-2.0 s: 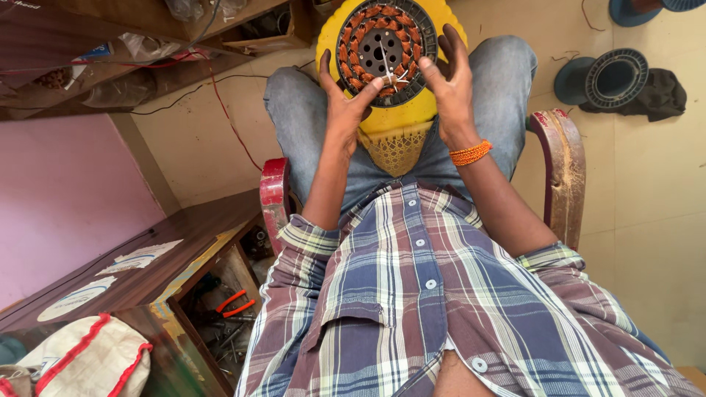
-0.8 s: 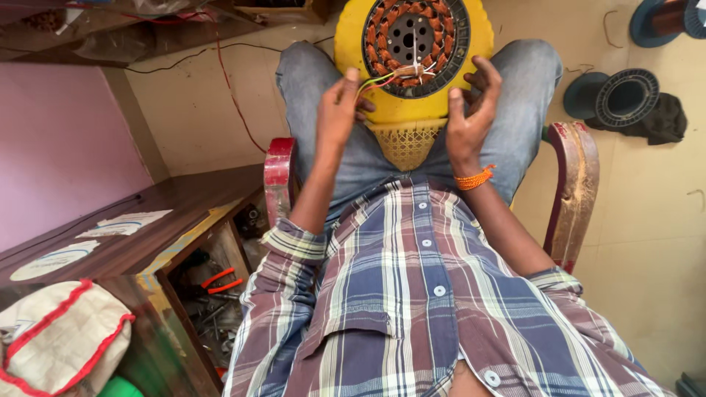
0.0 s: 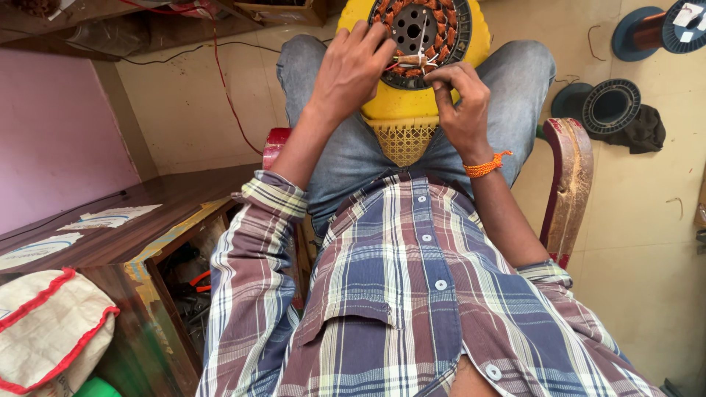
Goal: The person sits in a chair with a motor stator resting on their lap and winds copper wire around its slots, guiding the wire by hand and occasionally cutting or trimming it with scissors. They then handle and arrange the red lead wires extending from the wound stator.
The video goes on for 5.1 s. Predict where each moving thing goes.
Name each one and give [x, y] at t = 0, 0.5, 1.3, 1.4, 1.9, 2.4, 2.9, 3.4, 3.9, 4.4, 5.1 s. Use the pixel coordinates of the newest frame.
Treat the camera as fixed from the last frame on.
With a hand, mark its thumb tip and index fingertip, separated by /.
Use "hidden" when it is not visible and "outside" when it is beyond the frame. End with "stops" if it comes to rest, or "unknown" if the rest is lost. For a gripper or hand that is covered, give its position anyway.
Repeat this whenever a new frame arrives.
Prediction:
copper-wound motor stator: [420, 33] [422, 36] [424, 34] [424, 35] [422, 36] [421, 36] [422, 37] [424, 40] [425, 43] [421, 46] [424, 52]
red, yellow and black lead wires: [394, 63] [402, 64] [405, 63] [404, 63] [397, 59] [395, 64] [388, 55] [398, 69] [402, 65] [398, 71] [396, 79]
left hand: [374, 60]/[385, 47] [384, 61]/[388, 50] [385, 67]/[396, 49] [384, 62]/[392, 48] [388, 49]/[392, 22] [390, 66]/[388, 52] [386, 55]/[375, 25] [395, 73]/[382, 69] [397, 57]/[393, 45] [391, 65]/[391, 52] [390, 71]/[381, 47]
right hand: [438, 81]/[431, 77] [429, 70]/[423, 60] [435, 65]/[428, 57] [435, 65]/[428, 57] [433, 67]/[425, 58] [429, 68]/[423, 60] [415, 66]/[424, 62] [419, 69]/[429, 62] [417, 67]/[428, 56] [416, 75]/[421, 65] [419, 77]/[431, 46]

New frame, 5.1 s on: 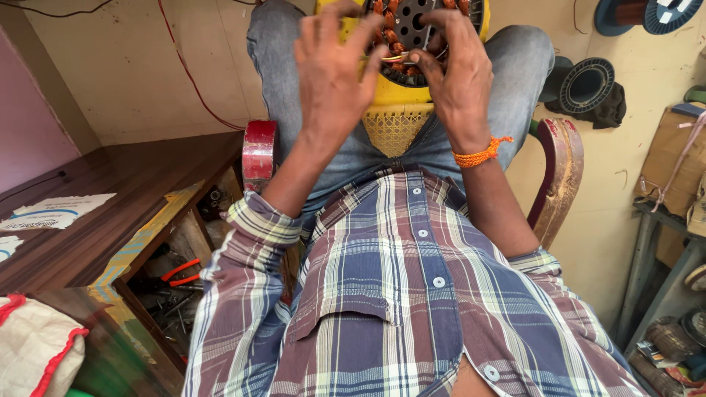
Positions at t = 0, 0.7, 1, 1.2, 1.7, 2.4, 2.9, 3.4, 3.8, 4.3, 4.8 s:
copper-wound motor stator: [424, 28] [418, 22] [416, 19] [416, 22] [420, 13] stops
red, yellow and black lead wires: [390, 57] [353, 21] [370, 7] [344, 38] [350, 26] [351, 58] [340, 39] [379, 3] [353, 16] [357, 20] outside
left hand: [385, 49]/[377, 21] [380, 20]/[372, 22] outside [247, 25]/outside [369, 39]/[369, 9] [348, 20]/[352, 44] [327, 33]/[320, 12] [381, 17]/[377, 2] [381, 35]/outside [390, 38]/[328, 4] [396, 58]/[400, 37]
right hand: [413, 54]/[431, 20] [403, 54]/[423, 40] [400, 55]/[418, 45] [398, 56]/[420, 46] [404, 49]/[422, 37] [397, 54]/[415, 43] [397, 55]/[419, 46] [400, 51]/[424, 38] [401, 49]/[422, 38] [401, 47]/[417, 29] [466, 39]/[473, 15]

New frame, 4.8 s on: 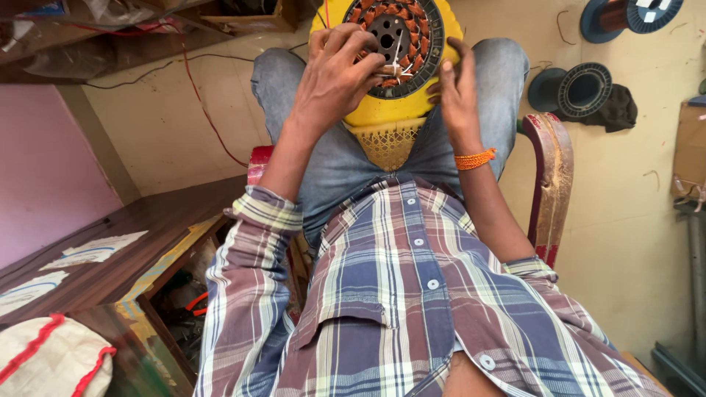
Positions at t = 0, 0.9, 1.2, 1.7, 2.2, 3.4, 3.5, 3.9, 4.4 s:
copper-wound motor stator: [393, 43] [384, 37] [386, 32] [391, 31] [393, 45] [392, 49] [390, 48] [382, 48] [376, 49]
red, yellow and black lead wires: [328, 22] [312, 56] [323, 60] [331, 60] [324, 66] [309, 59] [308, 59] [303, 65] [308, 74]
left hand: [381, 81]/[380, 62] [389, 65]/[385, 54] [389, 63]/[389, 59] [394, 56]/[398, 47] [389, 78]/[394, 65] [380, 78]/[383, 61] [391, 82]/[383, 60] [388, 80]/[383, 56] [374, 78]/[387, 51]
right hand: [446, 59]/[451, 39] [428, 14]/outside outside outside unknown

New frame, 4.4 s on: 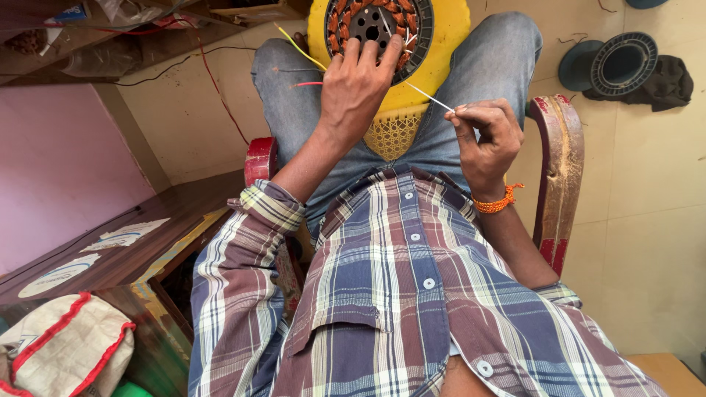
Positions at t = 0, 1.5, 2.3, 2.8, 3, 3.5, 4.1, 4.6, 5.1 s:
copper-wound motor stator: [378, 33] [369, 44] [392, 51] [394, 52] [395, 50] [401, 48] [395, 40] [395, 41] [400, 45]
red, yellow and black lead wires: [309, 64] [296, 69] hidden hidden hidden hidden hidden [365, 55] [378, 54]
white cable tie: [429, 96] [426, 103] [422, 92] [410, 97] [401, 98] [384, 97] [376, 87] [383, 88] [392, 83]
left hand: [378, 65]/[390, 35] [373, 72]/[367, 56] [384, 74]/[380, 56] [376, 73]/[386, 46] [378, 70]/[385, 54] [380, 66]/[391, 58] [375, 61]/[384, 56] [376, 61]/[390, 28] [383, 60]/[394, 28]
right hand: [453, 113]/[462, 112] [450, 117]/[459, 117] [449, 103]/[460, 103] [429, 115]/[436, 117] [415, 123]/[420, 122] [386, 129]/[384, 124] [385, 106]/[386, 101] [383, 126]/[387, 98] [386, 113]/[388, 107]

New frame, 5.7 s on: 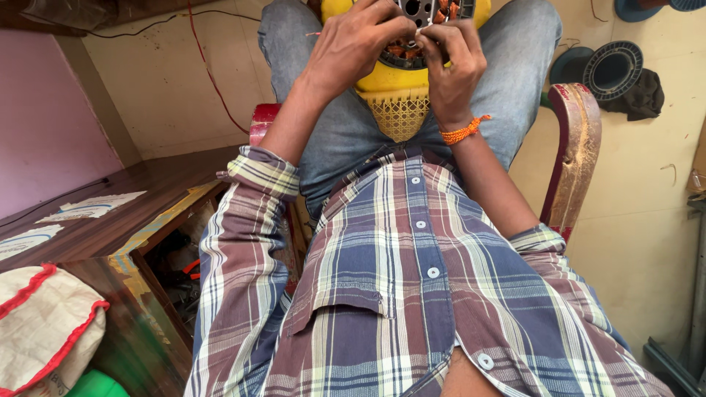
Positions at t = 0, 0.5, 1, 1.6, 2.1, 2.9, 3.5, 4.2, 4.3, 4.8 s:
copper-wound motor stator: [419, 20] [415, 12] [418, 15] [419, 14] [408, 29] [405, 34] stops
red, yellow and black lead wires: [363, 31] [338, 30] [343, 33] [344, 36] [365, 53] [340, 58] [330, 60] [366, 55] [366, 55] [360, 56]
white cable tie: [418, 33] [412, 31] [406, 25] [428, 25] [411, 39] [410, 48] [399, 59] stops
left hand: [394, 39]/[407, 28] [411, 46]/[401, 32] [413, 49]/[408, 34] [414, 50]/[410, 34] [407, 77]/[411, 67] [405, 72]/[402, 58] [393, 75]/[388, 65] [396, 77]/[391, 70] stops
right hand: [422, 35]/[430, 31] [424, 17]/[426, 8] [435, 5]/[417, 1] [465, 14]/[451, 7] [430, 33]/[422, 23] [417, 48]/[416, 39] [410, 53]/[411, 47] [424, 45]/[414, 46] [424, 46]/[414, 46] [426, 47]/[417, 51]

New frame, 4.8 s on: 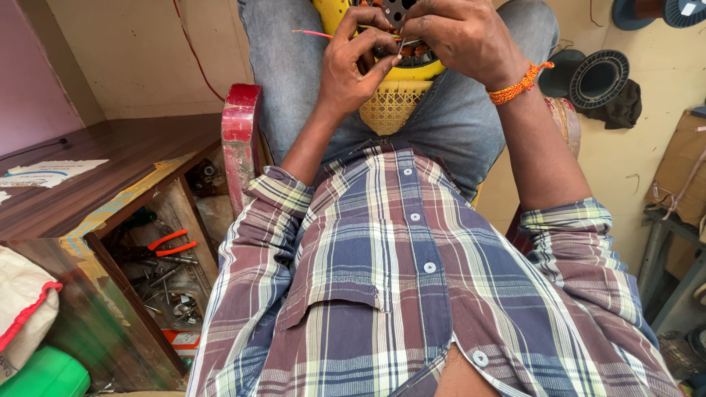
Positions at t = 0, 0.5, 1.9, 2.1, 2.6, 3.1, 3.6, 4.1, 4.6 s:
copper-wound motor stator: [402, 19] [401, 17] [433, 5] [430, 4] [417, 0] [421, 4] [422, 7] [416, 4] [415, 3]
red, yellow and black lead wires: [353, 33] [343, 36] hidden [398, 28] [352, 24] [355, 20] [354, 22] [382, 35] [335, 5]
white cable tie: [402, 46] [403, 47] [421, 38] [421, 38] [421, 38] [423, 40] [416, 54] [411, 57] [432, 16]
right hand: [424, 31]/[415, 35] [425, 36]/[416, 38] [455, 40]/[459, 41] [462, 35]/[468, 36] [457, 36]/[452, 22] [473, 53]/[449, 18] [475, 59]/[445, 24] [430, 32]/[440, 15] [437, 9]/[445, 5]

